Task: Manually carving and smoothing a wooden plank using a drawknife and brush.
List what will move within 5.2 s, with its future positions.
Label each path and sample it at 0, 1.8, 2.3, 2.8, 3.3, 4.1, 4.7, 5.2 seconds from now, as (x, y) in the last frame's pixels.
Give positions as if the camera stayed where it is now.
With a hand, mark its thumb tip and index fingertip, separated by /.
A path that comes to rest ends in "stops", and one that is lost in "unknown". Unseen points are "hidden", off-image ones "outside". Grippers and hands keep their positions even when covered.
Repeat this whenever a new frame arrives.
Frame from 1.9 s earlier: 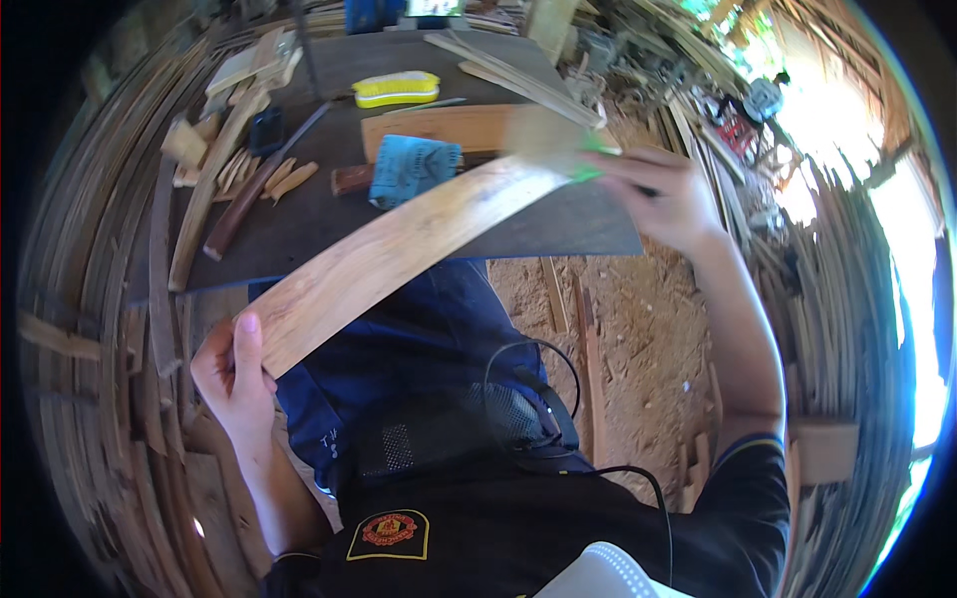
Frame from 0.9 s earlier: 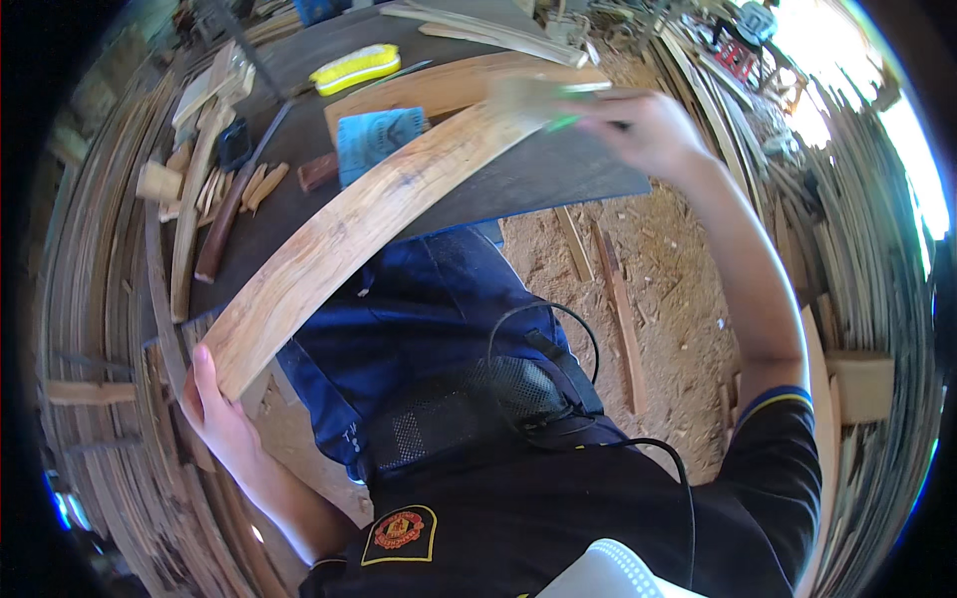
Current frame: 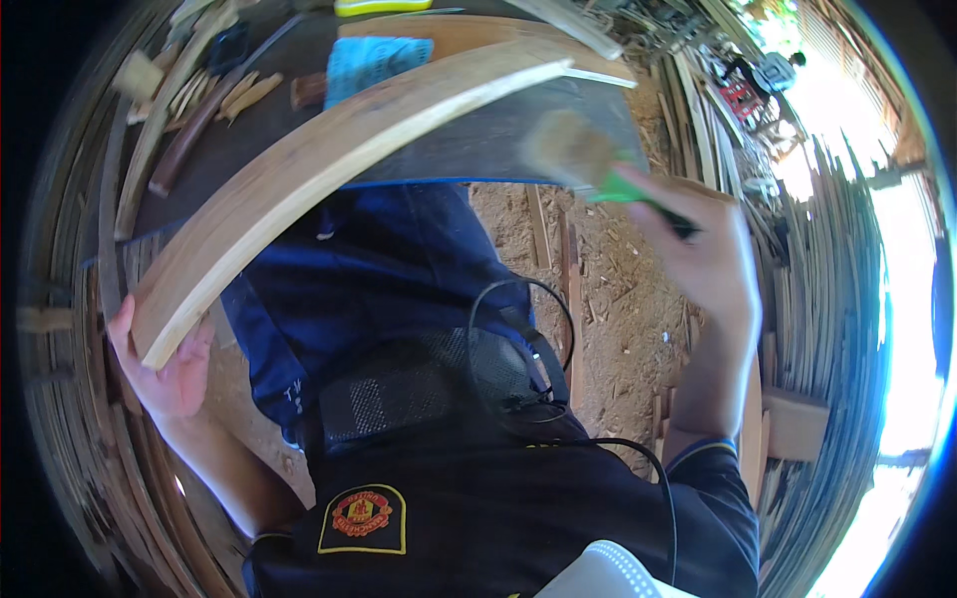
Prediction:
wide pale wooden plank: (329, 157) (270, 196) (288, 226) (281, 315) outside outside outside outside
green-handled paintbrush: (606, 176) (589, 147) (622, 152) (603, 164) stops
narrow split wooden strip: (571, 21) (571, 21) (571, 21) (571, 21) (571, 21) (571, 21) (571, 21) outside
left hand: (117, 303)/(149, 289) (83, 391)/(86, 353) (89, 432)/(95, 380) (97, 476)/(87, 399) (162, 326)/(202, 335) (259, 279)/(269, 296) stops
right hand: (638, 206)/(627, 169) (604, 183)/(600, 158) (649, 185)/(655, 173) (425, 188)/(319, 122) (633, 51)/(655, 10) outside outside outside

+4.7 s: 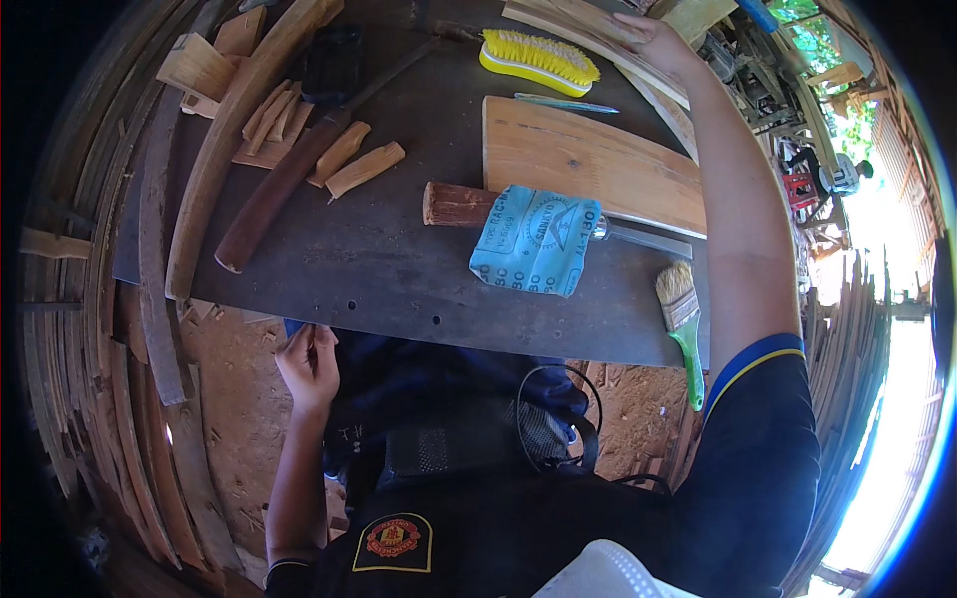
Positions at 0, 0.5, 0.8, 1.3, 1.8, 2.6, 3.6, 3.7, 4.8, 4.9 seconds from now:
wide pale wooden plank: (583, 18) (567, 15) (597, 41) stops
narrow split wooden strip: (606, 52) (604, 53) (686, 81) (531, 278) (548, 290) (550, 293) (501, 284) stops
left hand: (319, 324)/(326, 336) (314, 324)/(320, 340) (325, 330)/(331, 344) (414, 389)/(410, 380) (428, 338)/(421, 323) (418, 333)/(405, 323) (379, 353)/(376, 355) (381, 354)/(376, 357) (379, 380)/(380, 379) (380, 380)/(382, 379)
right hand: (623, 41)/(608, 12) (612, 63)/(613, 43) (665, 73)/(673, 51) (561, 304)/(534, 272) (525, 325)/(536, 283) (511, 332)/(517, 297) (533, 297)/(553, 284) (534, 297)/(556, 284) (528, 298)/(553, 277) (528, 295)/(554, 276)

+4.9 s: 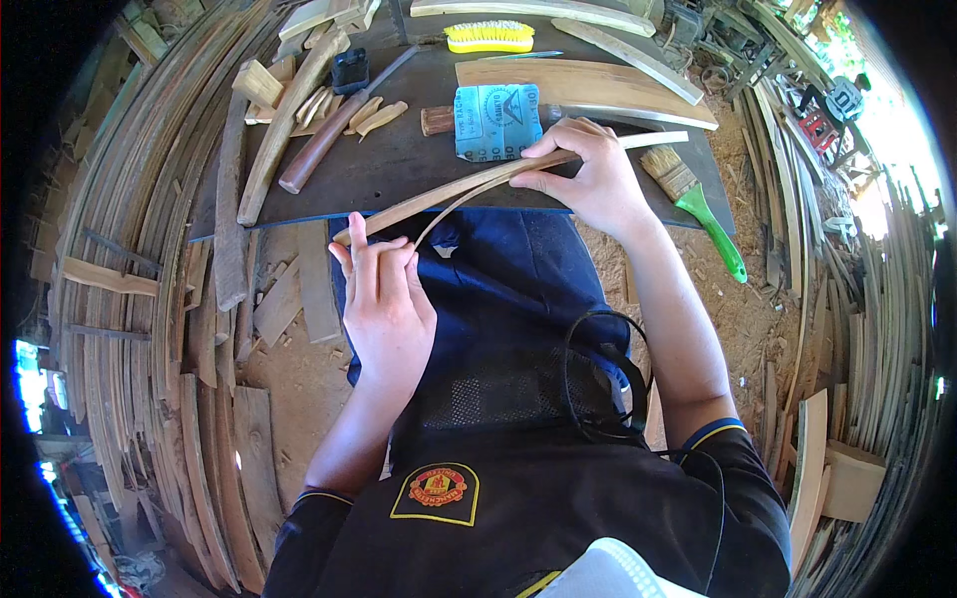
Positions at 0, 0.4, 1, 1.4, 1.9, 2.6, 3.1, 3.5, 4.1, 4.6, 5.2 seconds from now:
narrow split wooden strip: (501, 173) (497, 170) (497, 159) (497, 159) (500, 175) (491, 181) (486, 186) (444, 294) (397, 374) (462, 305) (514, 280)
left hand: (407, 257)/(408, 254) (401, 253)/(405, 250) (357, 209)/(343, 209) (357, 202)/(347, 190) (383, 255)/(381, 230) (378, 263)/(346, 232) (348, 254)/(387, 251) (330, 381)/(324, 295) (244, 433)/(256, 411) (197, 432)/(196, 350) (238, 279)/(255, 235)
right hand: (526, 180)/(542, 158) (524, 175)/(539, 156) (530, 168)/(531, 135) (527, 171)/(528, 138) (523, 193)/(532, 166) (518, 192)/(521, 154) (516, 195)/(524, 160) (546, 229)/(552, 224) (547, 286)/(550, 272) (515, 303)/(532, 269) (580, 314)/(615, 295)

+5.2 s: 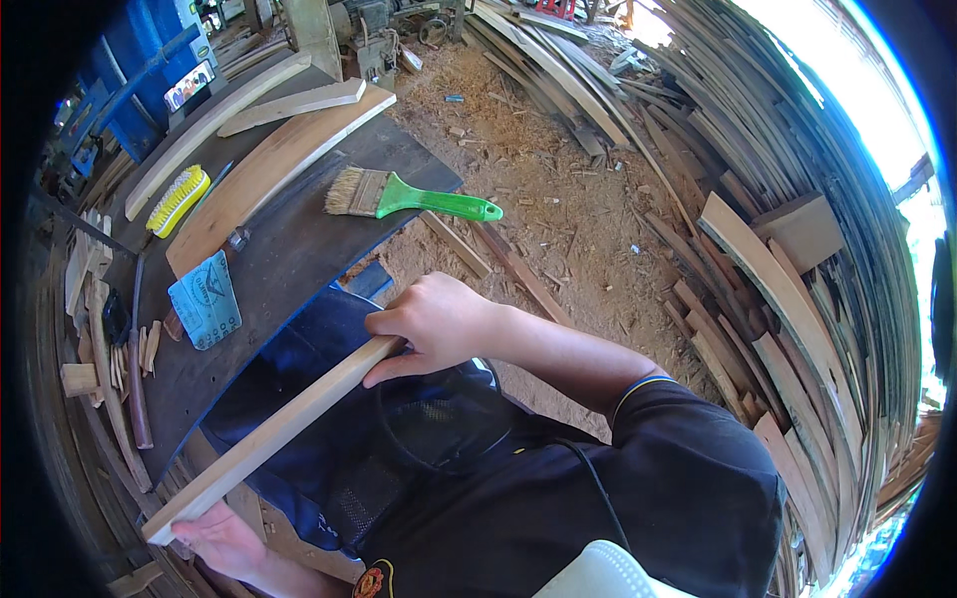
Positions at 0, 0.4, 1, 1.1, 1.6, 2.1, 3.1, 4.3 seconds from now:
narrow split wooden strip: (314, 401) (321, 392) (321, 381) (324, 379) (331, 379) (319, 369) (229, 354) (239, 355)
wooden-handled carving knife: (178, 320) (178, 320) (178, 320) (178, 320) (178, 320) (178, 320) (178, 320) (265, 172)
left hand: (176, 538)/(160, 502) (181, 502)/(172, 471) (191, 459)/(185, 438) (195, 452)/(189, 434) (216, 442)/(209, 432) (194, 453)/(195, 440) (202, 389)/(197, 390) (229, 355)/(219, 348)
right hand: (379, 384)/(400, 338) (387, 377)/(411, 340) (395, 365)/(418, 334) (399, 364)/(423, 336) (397, 360)/(419, 338) (407, 341)/(397, 310) (317, 279)/(293, 261) (321, 146)/(325, 131)

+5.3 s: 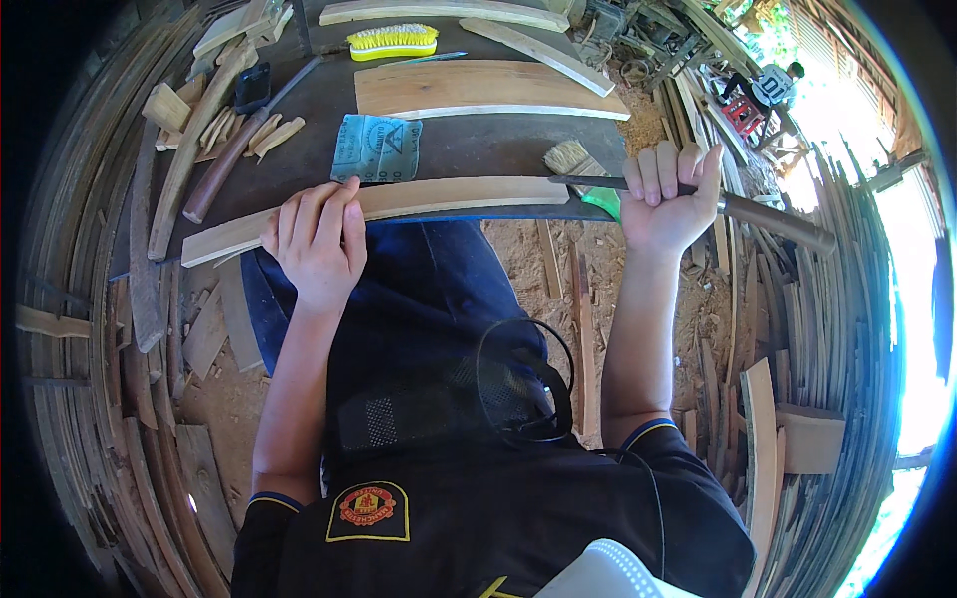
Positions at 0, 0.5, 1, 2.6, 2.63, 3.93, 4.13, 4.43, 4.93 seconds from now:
narrow split wooden strip: (396, 199) (393, 201) hidden (376, 192) (374, 192) (393, 207) stops
wooden-handled carving knife: (710, 199) (709, 219) (716, 220) (663, 157) (661, 154) (705, 201) (668, 164) (692, 193) (699, 204)
right hand: (718, 152)/(689, 184) (716, 180)/(667, 202) (714, 179)/(680, 215) (659, 114)/(641, 168) (652, 110)/(635, 165) (709, 153)/(688, 193) (673, 119)/(647, 165) (701, 143)/(680, 184) (711, 155)/(692, 195)

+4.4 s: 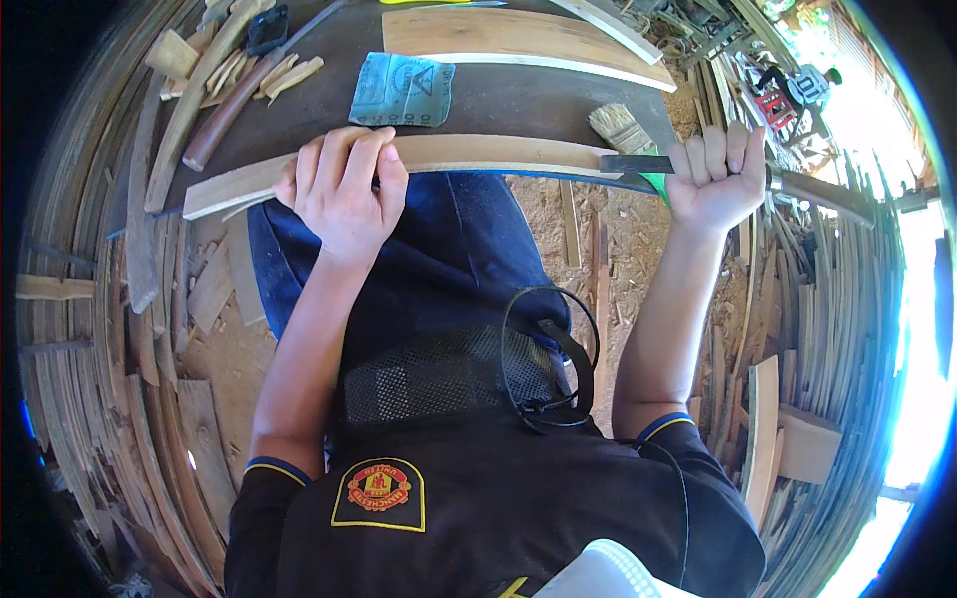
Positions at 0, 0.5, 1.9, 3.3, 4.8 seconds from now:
wooden-handled carving knife: (755, 175) (763, 188) (711, 134) (744, 189) (665, 136)
left hand: (386, 143)/(389, 133) (387, 143)/(387, 136) (384, 147)/(385, 137) (306, 187)/(282, 153) (340, 192)/(317, 158)
right hand: (757, 125)/(733, 163) (765, 139)/(743, 177) (710, 83)/(685, 134) (746, 139)/(719, 176) (662, 77)/(631, 135)

